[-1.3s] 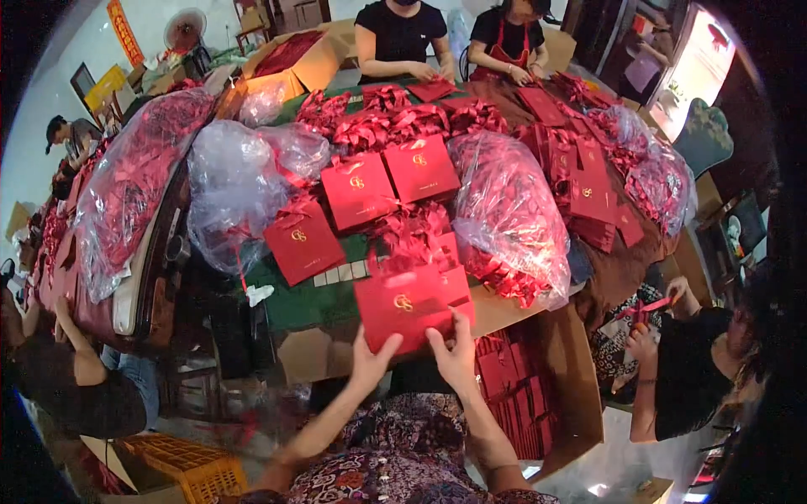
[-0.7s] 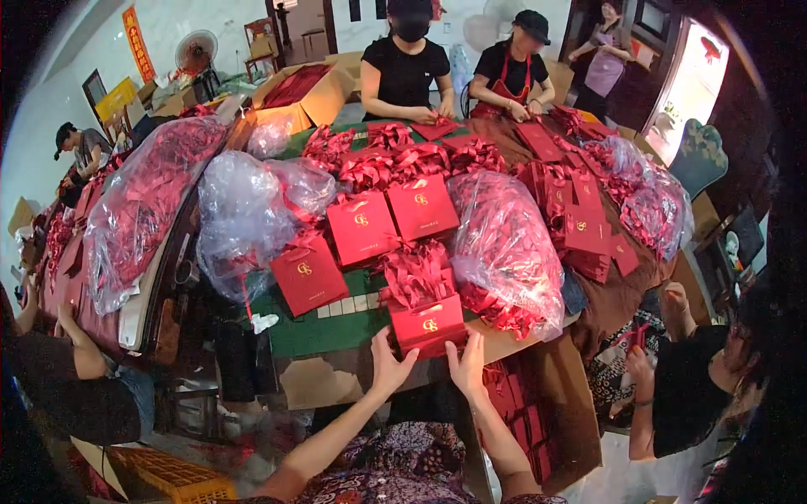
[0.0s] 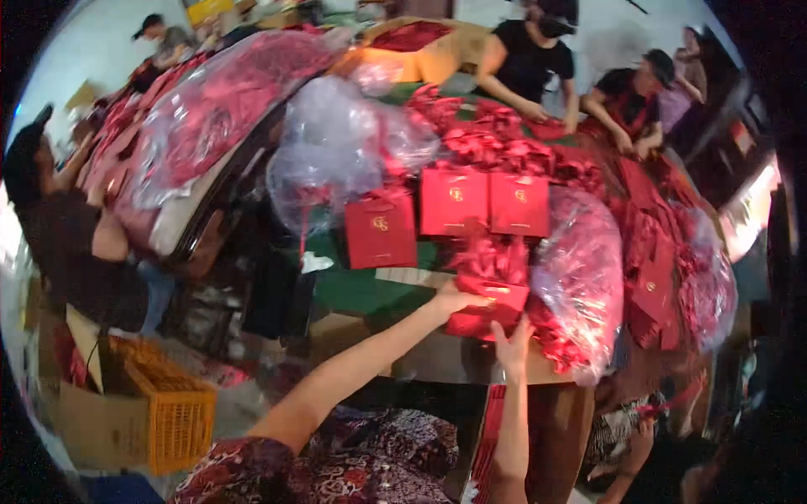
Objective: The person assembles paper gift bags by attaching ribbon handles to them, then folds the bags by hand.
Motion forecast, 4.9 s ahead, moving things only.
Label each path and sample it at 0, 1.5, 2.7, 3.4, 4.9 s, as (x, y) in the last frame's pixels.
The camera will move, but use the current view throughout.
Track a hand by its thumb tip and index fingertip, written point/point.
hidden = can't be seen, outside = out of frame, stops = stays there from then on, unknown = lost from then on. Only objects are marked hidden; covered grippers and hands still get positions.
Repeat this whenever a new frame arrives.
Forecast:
stack of red gift bags with ribbon handles: (488, 300) (433, 309) (416, 316) (424, 325) (441, 336)
left hand: (487, 303)/(489, 289) (395, 337)/(368, 310) (361, 279)/(363, 269) (418, 360)/(419, 286) (421, 368)/(423, 289)
right hand: (491, 322)/(522, 310) (444, 337)/(472, 312) (425, 351)/(452, 325) (426, 352)/(457, 328) (473, 371)/(492, 329)

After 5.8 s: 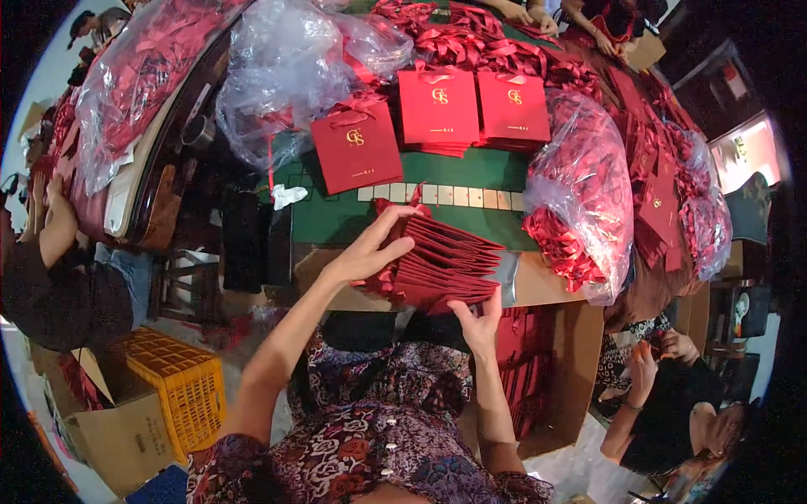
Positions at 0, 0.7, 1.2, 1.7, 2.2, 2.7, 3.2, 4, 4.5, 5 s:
stack of red gift bags with ribbon handles: (441, 262) (438, 262) (443, 262) (434, 253) (429, 259) (424, 271) (421, 272) (421, 274) (418, 278) (402, 282)
left hand: (413, 244)/(419, 214) (412, 244)/(415, 217) (409, 288)/(413, 224) (405, 275)/(409, 217) (409, 279)/(398, 230) (404, 288)/(395, 242) (402, 295)/(395, 234) (405, 290)/(397, 241) (400, 296)/(391, 253) (353, 244)/(375, 232)
right hand: (450, 300)/(476, 281) (441, 299)/(470, 282) (446, 297)/(491, 268) (439, 279)/(478, 243) (431, 281)/(463, 263) (426, 294)/(458, 271) (423, 302)/(458, 271) (422, 294)/(457, 272) (420, 298)/(447, 270) (424, 303)/(441, 285)

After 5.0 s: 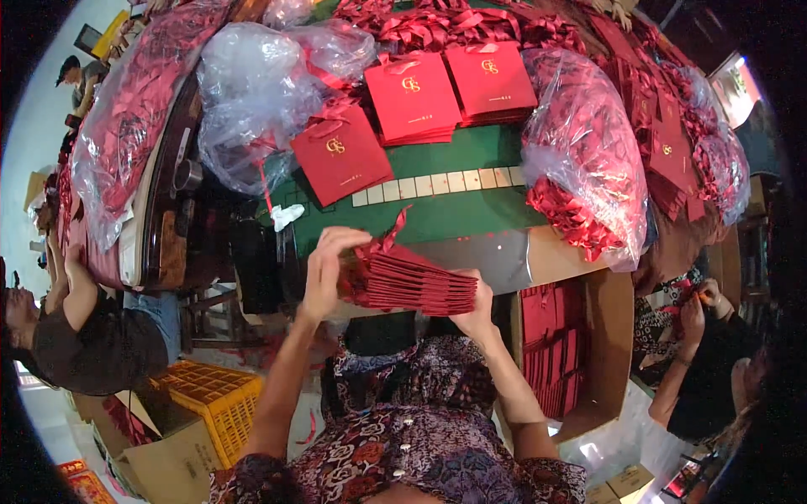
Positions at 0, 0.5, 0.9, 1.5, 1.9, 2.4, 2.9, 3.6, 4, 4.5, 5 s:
stack of red gift bags with ribbon handles: (410, 281) (411, 281) (414, 275) (419, 268) (420, 265) (420, 264) (416, 262) (419, 262) (420, 261) (425, 264) (458, 193)
left hand: (343, 255)/(368, 237) (346, 249)/(350, 253) (378, 332)/(376, 228) (403, 290)/(383, 242) (405, 290)/(381, 238) (406, 290)/(379, 236) (404, 288)/(370, 236) (405, 288)/(372, 234) (406, 286)/(376, 235) (412, 285)/(383, 231) (420, 232)/(379, 194)
right hand: (436, 298)/(449, 277) (435, 296)/(450, 274) (432, 295)/(451, 268) (425, 289)/(451, 257) (434, 306)/(475, 265) (458, 295)/(477, 281) (454, 293)/(476, 285) (456, 293)/(482, 278) (457, 290)/(484, 258) (448, 292)/(461, 242) (484, 240)/(495, 221)

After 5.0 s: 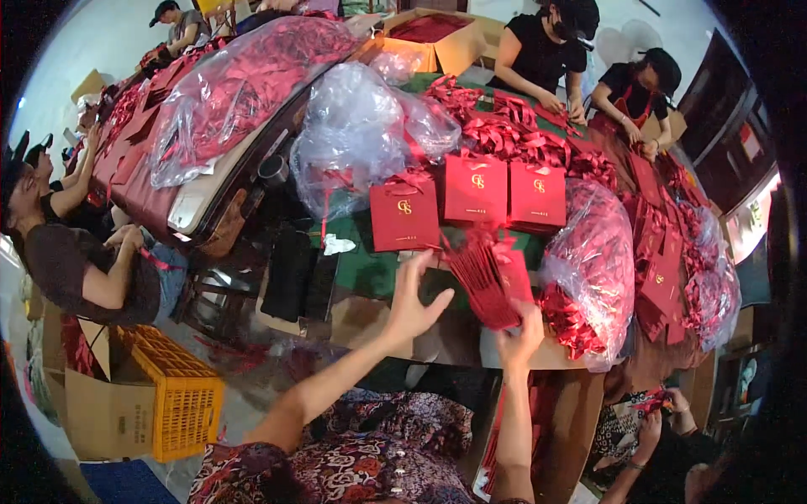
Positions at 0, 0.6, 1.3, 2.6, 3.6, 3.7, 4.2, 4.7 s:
stack of red gift bags with ribbon handles: (489, 277) (459, 312) (453, 332) (498, 283) (518, 266) stops
left hand: (452, 297)/(432, 257) (444, 310)/(431, 303) (440, 324)/(431, 299) (488, 258)/(481, 255) (513, 244)/(482, 248) (499, 254)/(476, 241) (396, 257)/(375, 208) (406, 265)/(396, 231)
right hand: (497, 320)/(511, 306) (448, 352)/(463, 333) (480, 314)/(485, 308) (515, 302)/(519, 303) (504, 310)/(518, 282) (508, 308)/(519, 283) (476, 342)/(511, 328) (461, 361)/(483, 350)

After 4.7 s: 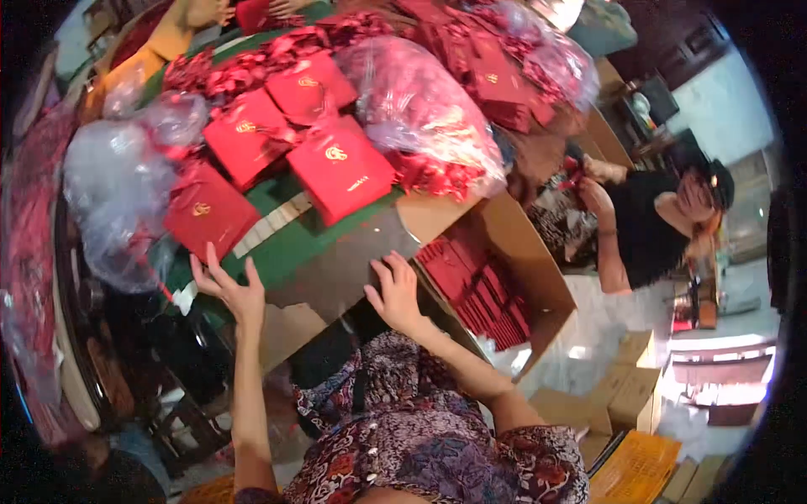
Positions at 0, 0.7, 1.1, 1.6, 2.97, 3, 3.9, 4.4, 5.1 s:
stack of flat red bags without handles: hidden hidden hidden hidden (315, 314) (306, 316) (264, 302) stops
left hand: (248, 259)/(212, 242) (368, 288)/(364, 266) (365, 296)/(363, 276) (397, 340)/(402, 324) (297, 314)/(276, 300) (292, 319)/(275, 306) (268, 332)/(274, 317) (264, 334)/(270, 319) (326, 343)/(327, 336)
right hand: (369, 287)/(377, 262) (482, 311)/(483, 309) (486, 302)/(496, 297) (492, 300)/(494, 297) (348, 317)/(334, 293) (342, 317)/(328, 295) (299, 278)/(300, 263) (386, 248)/(389, 235) (418, 202)/(420, 183)

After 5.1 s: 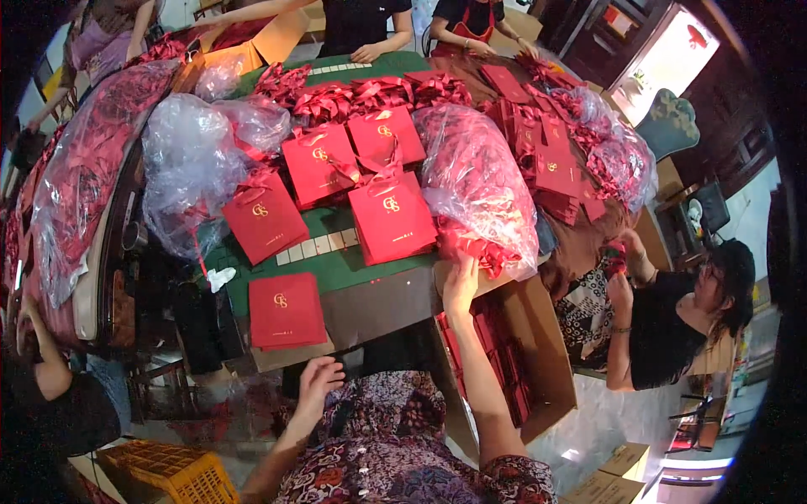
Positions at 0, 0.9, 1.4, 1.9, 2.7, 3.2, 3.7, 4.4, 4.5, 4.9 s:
single red paper gift bag: hidden hidden hidden (291, 310) (298, 321) (336, 349) (341, 350) stops
red ribbon strip: hidden (455, 246) (406, 287) (403, 281) (396, 288) stops
left hand: (329, 365)/(332, 359) (340, 364)/(341, 358) (327, 351)/(326, 345) (290, 311)/(290, 300) (306, 307)/(288, 287) (342, 325)/(331, 310) (340, 329)/(338, 321) (343, 331)/(345, 324) (342, 331)/(343, 324) (349, 338)/(340, 331)
right hand: (454, 266)/(461, 250) (446, 262)/(451, 258) (378, 318)/(375, 307) (363, 307)/(369, 304) (357, 319)/(357, 314) (352, 322)/(357, 319) stops

